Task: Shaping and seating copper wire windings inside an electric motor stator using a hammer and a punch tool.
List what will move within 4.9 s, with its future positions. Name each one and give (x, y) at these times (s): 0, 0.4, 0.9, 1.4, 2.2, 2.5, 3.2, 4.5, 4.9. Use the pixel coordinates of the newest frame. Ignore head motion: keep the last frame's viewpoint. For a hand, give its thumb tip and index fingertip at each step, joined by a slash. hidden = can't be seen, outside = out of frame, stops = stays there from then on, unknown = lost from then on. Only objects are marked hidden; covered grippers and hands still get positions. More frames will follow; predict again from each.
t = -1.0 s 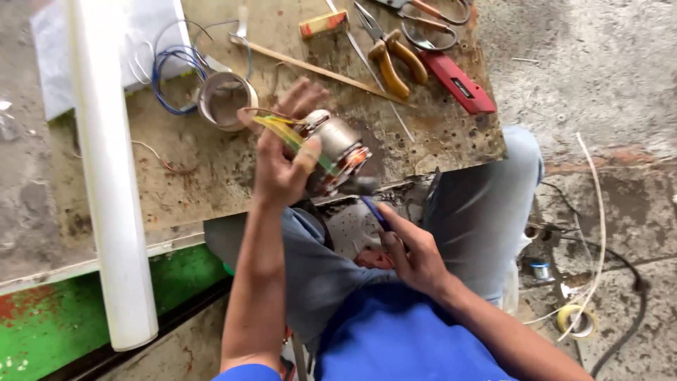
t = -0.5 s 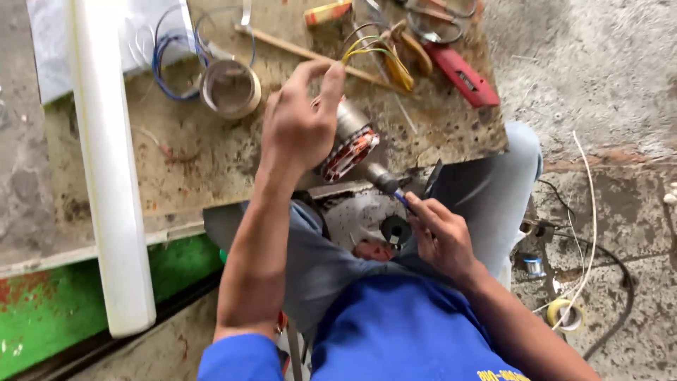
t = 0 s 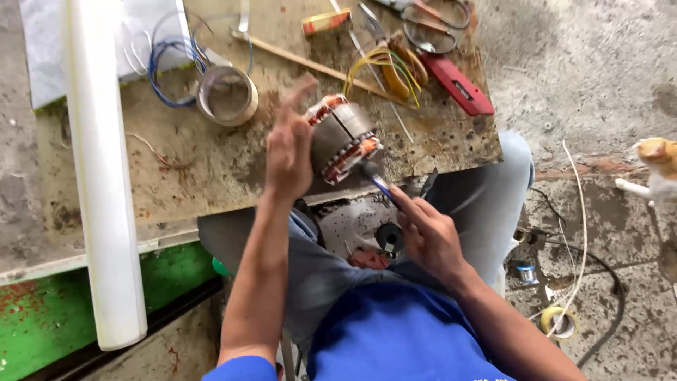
motor stator with copper windings: (343, 139) (345, 132) (335, 142) (342, 133) (352, 131) (349, 144) (355, 137) (330, 142) (333, 155)
small hammer with black grip: (394, 198) (397, 192) (390, 196) (412, 199) (413, 200) (410, 214) (418, 199) (403, 103) (403, 103)
left hand: (296, 115)/(301, 72) (299, 101)/(329, 84) (331, 79)/(338, 97) (309, 97)/(331, 91) (346, 78)/(351, 65) (349, 95)/(354, 105) (357, 105)/(364, 83) (343, 187)/(243, 140) (325, 189)/(222, 116)
right hand: (404, 212)/(393, 187) (409, 208)/(397, 188) (402, 211)/(388, 189) (422, 207)/(409, 192) (430, 215)/(410, 199) (419, 224)/(402, 206) (429, 211)/(414, 197) (344, 161)/(351, 109) (339, 191)/(363, 108)

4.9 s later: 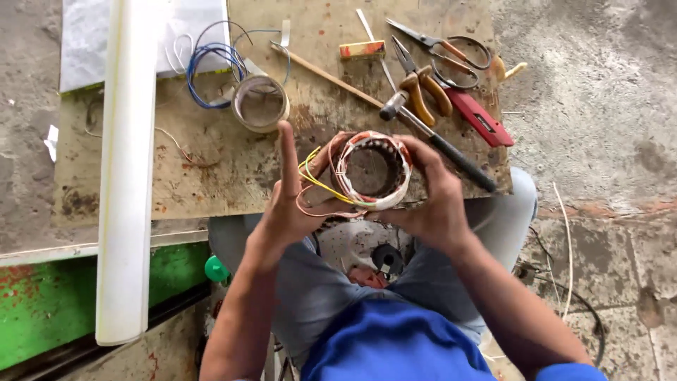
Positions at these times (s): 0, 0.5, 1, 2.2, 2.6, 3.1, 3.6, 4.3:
motor stator with copper windings: (371, 171) (372, 152) (371, 159) (362, 180) (359, 194) (365, 208) (364, 191) (350, 178)
left hand: (357, 203)/(279, 124) (355, 193)/(286, 111) (363, 192)/(292, 136) (392, 204)/(303, 204) (398, 216)/(297, 213) (403, 232)/(300, 215) (363, 234)/(310, 144) (293, 162)/(357, 153)
right hand: (370, 206)/(405, 133) (361, 201)/(408, 133) (374, 191)/(394, 131) (395, 192)/(347, 136) (395, 205)/(333, 149) (400, 226)/(347, 158) (367, 231)/(391, 149) (386, 244)/(368, 131)

